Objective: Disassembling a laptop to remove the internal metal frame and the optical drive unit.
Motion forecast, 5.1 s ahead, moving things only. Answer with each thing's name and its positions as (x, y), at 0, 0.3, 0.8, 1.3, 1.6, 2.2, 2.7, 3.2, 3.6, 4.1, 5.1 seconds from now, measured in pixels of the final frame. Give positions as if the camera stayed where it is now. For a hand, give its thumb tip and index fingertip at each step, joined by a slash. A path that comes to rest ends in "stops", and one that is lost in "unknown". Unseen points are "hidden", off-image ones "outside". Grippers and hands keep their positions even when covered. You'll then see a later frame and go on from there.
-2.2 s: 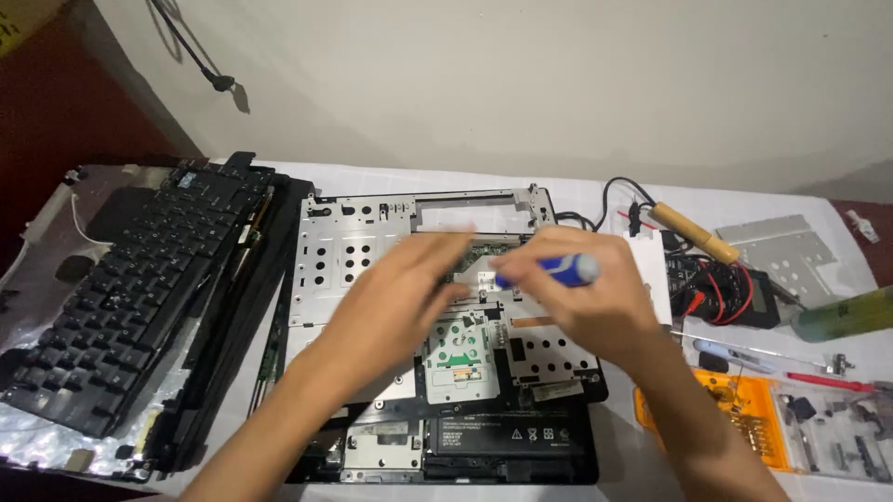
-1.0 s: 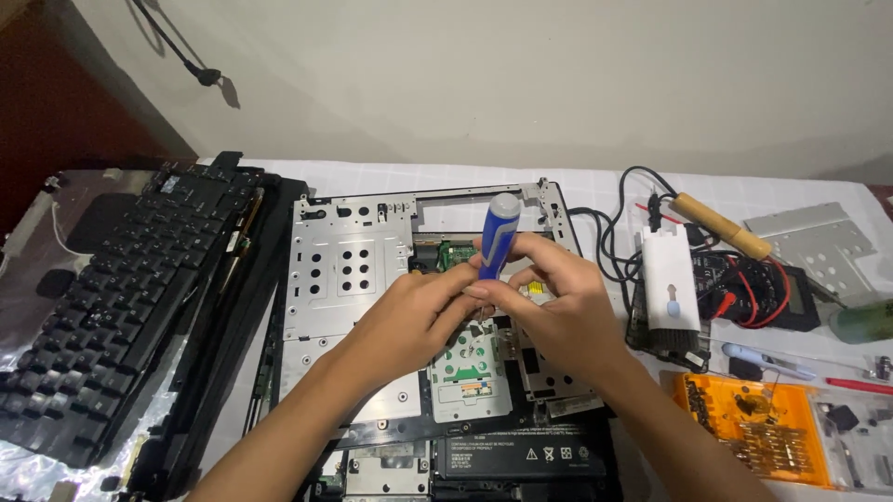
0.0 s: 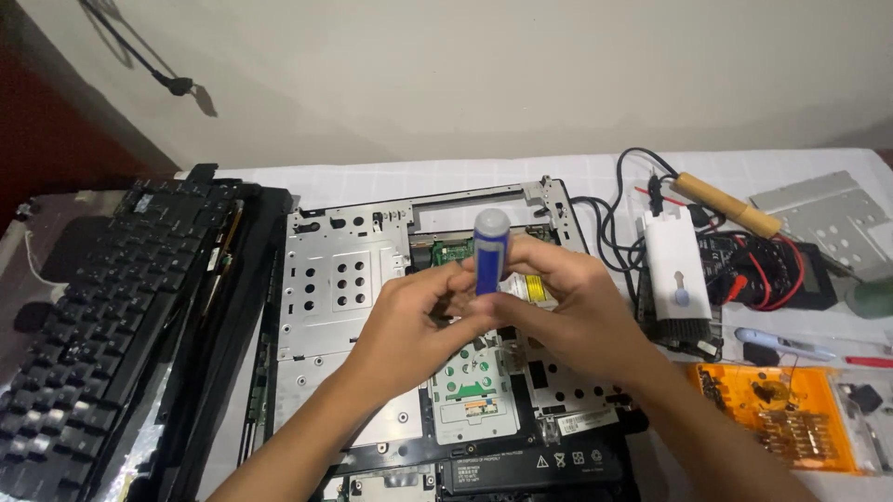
blue and grey screwdriver: (488, 268) (489, 274) (492, 269) (496, 266) (481, 272) (429, 267) (407, 273) (390, 280) (396, 271) (362, 250) (420, 263)
left hand: (497, 322)/(483, 311) (499, 324)/(480, 332) (491, 325)/(494, 319) (490, 322)/(503, 313) (492, 325)/(477, 325) (473, 306)/(451, 318) (468, 305)/(448, 305) (460, 302)/(442, 311) (457, 284)/(450, 283) (417, 285)/(423, 281) (441, 321)/(427, 331)
right hand: (476, 309)/(465, 273) (480, 312)/(474, 283) (480, 307)/(472, 281) (477, 302)/(455, 277) (498, 329)/(475, 311) (495, 335)/(489, 341) (500, 348)/(476, 329) (670, 336)/(647, 336) (753, 374)/(725, 384) (546, 346)/(517, 309) (398, 307)/(416, 283)

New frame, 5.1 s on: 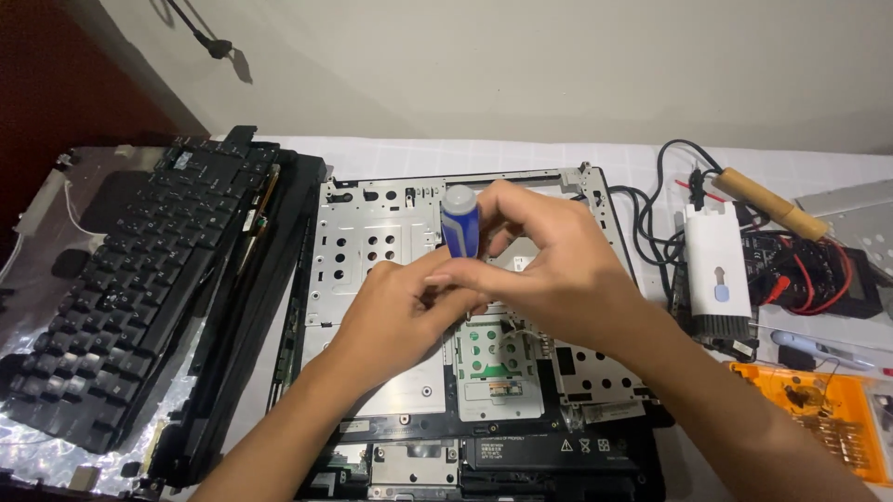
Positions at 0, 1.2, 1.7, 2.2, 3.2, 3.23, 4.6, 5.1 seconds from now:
blue and grey screwdriver: (462, 234) (485, 260) (487, 243) (470, 257) (437, 244) (437, 244) (414, 255) (441, 264)
left hand: (476, 296)/(461, 305) (485, 307)/(478, 265) (489, 316)/(490, 292) (485, 311)/(475, 317) (479, 308)/(452, 306) (479, 309)/(453, 306) (454, 298)/(456, 291) (506, 324)/(512, 328)
right hand: (440, 275)/(459, 252) (461, 310)/(427, 250) (464, 286)/(463, 279) (469, 303)/(456, 291) (478, 310)/(494, 324) (479, 311)/(495, 324) (732, 370)/(728, 378) (760, 402)/(754, 401)

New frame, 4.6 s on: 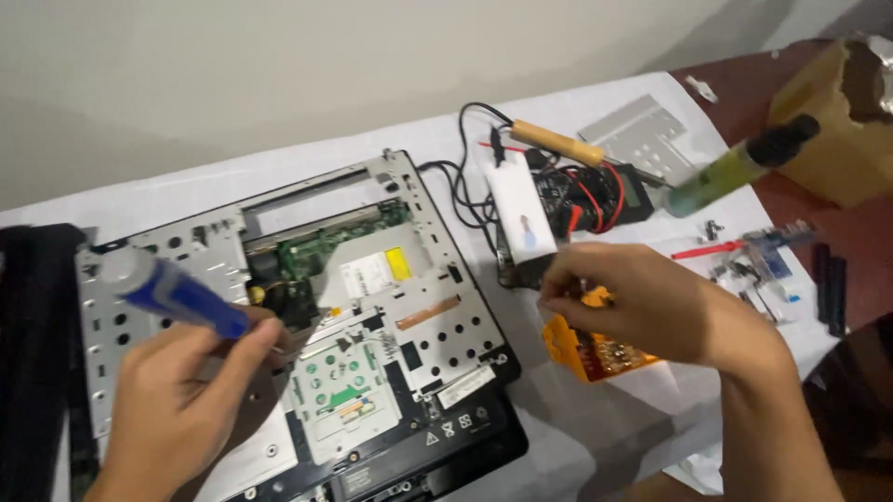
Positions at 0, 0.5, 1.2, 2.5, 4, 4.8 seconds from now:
blue and grey screwdriver: (202, 307) (207, 317) (327, 356) (321, 385) hidden (343, 416)
left hand: (269, 337)/(276, 326) (310, 353)/(327, 350) (368, 405)/(373, 420) (189, 442)/(194, 419) (581, 287)/(596, 290) (317, 458)/(373, 397)
right hand: (551, 305)/(552, 312) (588, 320)/(587, 320) (393, 423)/(336, 344) (339, 379)/(289, 390) (444, 446)/(358, 450) (375, 416)/(350, 439)

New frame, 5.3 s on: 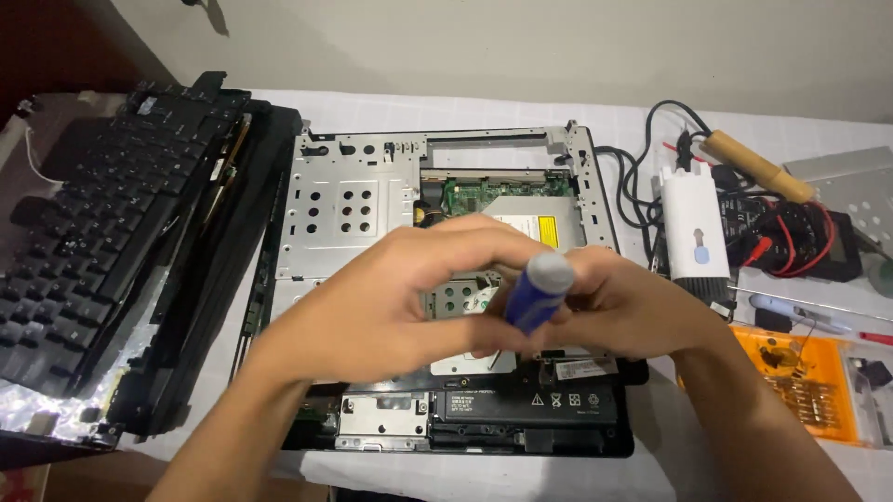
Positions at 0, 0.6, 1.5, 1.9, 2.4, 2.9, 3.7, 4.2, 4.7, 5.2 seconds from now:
blue and grey screwdriver: (532, 300) (531, 295) (518, 277) (507, 232) (446, 256) (430, 270) (434, 276) (431, 269) (447, 287) (452, 307)
left hand: (526, 347)/(570, 277) (512, 354)/(505, 336) (517, 360)/(482, 352) (509, 297)/(469, 319) (463, 324)/(412, 346) (454, 339)/(430, 356) (467, 348)/(442, 358) (463, 347)/(460, 347) (463, 359)/(432, 358) (471, 379)/(469, 350)
right hand: (528, 345)/(561, 333) (499, 356)/(493, 363) (496, 369)/(480, 372) (500, 381)/(502, 397) (500, 371)/(501, 379) (765, 345)/(733, 340) (475, 334)/(451, 254) (426, 320)/(438, 264) (431, 342)/(442, 304) (447, 348)/(426, 329)

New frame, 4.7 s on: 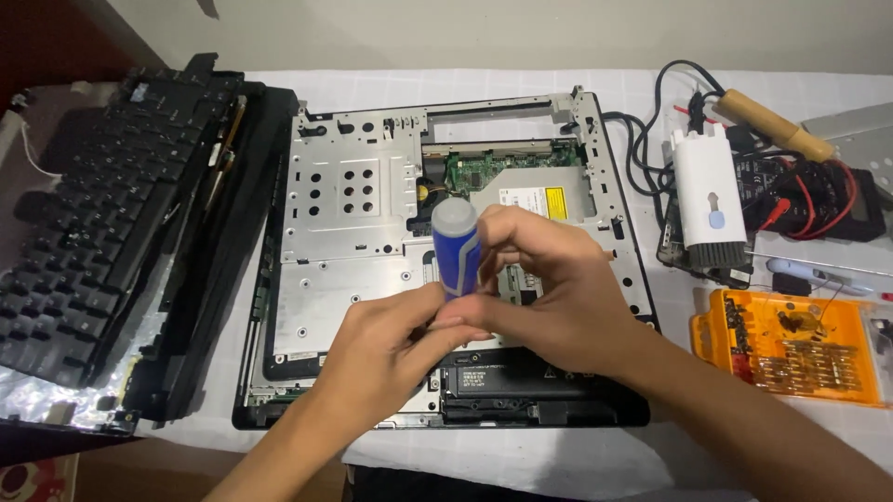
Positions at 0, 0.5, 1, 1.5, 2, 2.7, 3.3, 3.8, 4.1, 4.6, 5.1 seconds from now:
blue and grey screwdriver: (458, 262) (463, 282) (491, 293) (500, 268) (444, 288) (447, 260) (435, 201) (421, 203) (416, 206) (416, 206) (513, 213)
left hand: (476, 334)/(445, 335) (485, 354)/(482, 325) (482, 341)/(433, 349) (478, 338)/(470, 334) (478, 350)/(472, 334) (473, 327)/(440, 346) (437, 293)/(444, 278) (429, 289)/(443, 286) (423, 298)/(432, 287) (425, 297)/(432, 280) (470, 313)/(487, 280)
right hand: (444, 317)/(454, 278) (461, 322)/(439, 304) (457, 361)/(435, 322) (451, 342)/(457, 324) (450, 357)/(445, 328) (456, 315)/(450, 319) (479, 333)/(469, 320) (468, 341)/(467, 345) (560, 307)/(552, 314) (775, 319)/(738, 319) (611, 304)/(590, 213)

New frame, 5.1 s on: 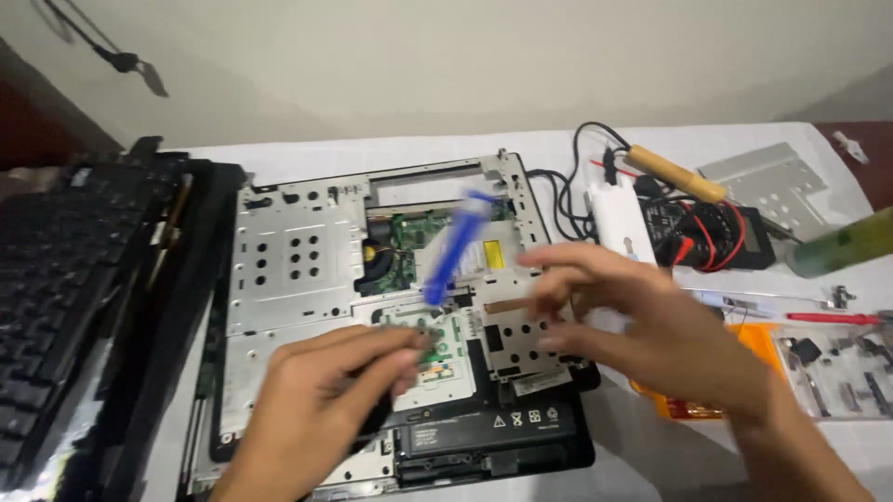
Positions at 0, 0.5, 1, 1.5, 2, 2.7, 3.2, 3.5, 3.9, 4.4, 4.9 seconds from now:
blue and grey screwdriver: (446, 268) (539, 286) (499, 315) (503, 310) (508, 308) (508, 300) (557, 254) (568, 242) (570, 257) (529, 319) (496, 343)
perforated metal touchpad bracket: (435, 357) (435, 357) (435, 357) (446, 348) (446, 350) (434, 328) (434, 270) (442, 272) (413, 258) (144, 264) (33, 314)
left hand: (412, 366)/(428, 332) (451, 399)/(421, 267) (447, 406)/(436, 275) (450, 401)/(442, 330) (443, 405)/(435, 322) (378, 372)/(434, 315) (396, 259)/(428, 275) (408, 270)/(439, 258) (376, 257)/(371, 257) (104, 322)/(106, 304) (39, 352)/(24, 330)
right hand: (541, 345)/(514, 263) (491, 294)/(475, 309) (490, 324)/(475, 317) (480, 293)/(489, 315) (481, 307)/(497, 298) (487, 322)/(490, 299) (489, 276)/(520, 259) (506, 263)/(542, 238) (501, 263)/(540, 254) (473, 327)/(479, 312) (445, 372)/(466, 345)

